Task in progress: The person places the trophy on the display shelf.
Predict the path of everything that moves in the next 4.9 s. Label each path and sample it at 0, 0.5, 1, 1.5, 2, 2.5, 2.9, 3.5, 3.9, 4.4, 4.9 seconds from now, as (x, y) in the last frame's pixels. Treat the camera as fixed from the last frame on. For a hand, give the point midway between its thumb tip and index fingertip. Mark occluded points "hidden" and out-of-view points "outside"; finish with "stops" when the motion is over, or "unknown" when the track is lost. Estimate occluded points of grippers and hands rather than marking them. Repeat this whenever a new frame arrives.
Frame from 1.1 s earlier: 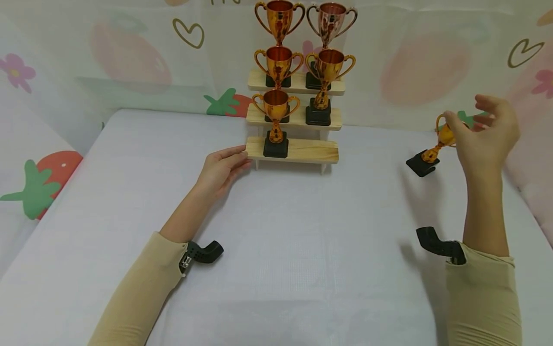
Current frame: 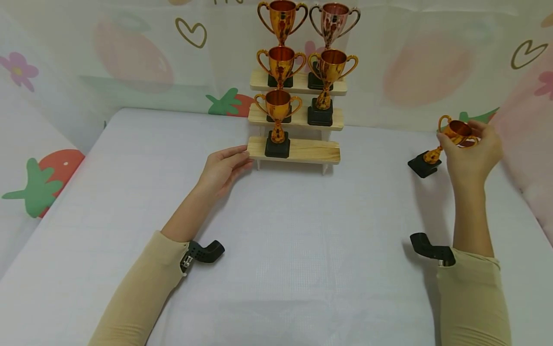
gold trophy with black base: (442, 146) (441, 147) (438, 144) (427, 139) (408, 134) (392, 131) (384, 129) (367, 127) (356, 126) (341, 125) (332, 126)
right hand: (437, 129) (436, 129) (434, 127) (423, 124) (406, 119) (389, 115) (381, 111) (366, 108) (354, 108) (340, 107) (330, 108)

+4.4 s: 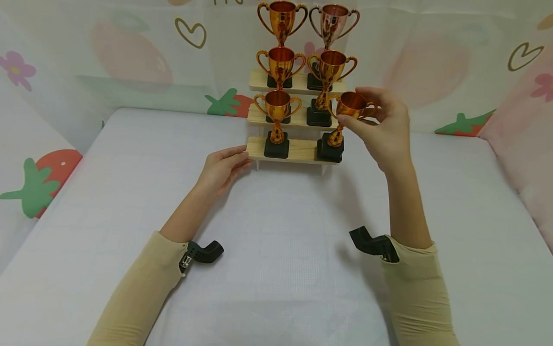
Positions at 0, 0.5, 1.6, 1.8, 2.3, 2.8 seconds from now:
gold trophy with black base: (340, 126) (331, 127) (323, 127) stops
right hand: (339, 108) (329, 109) (319, 111) (319, 111) (321, 109) (338, 104)

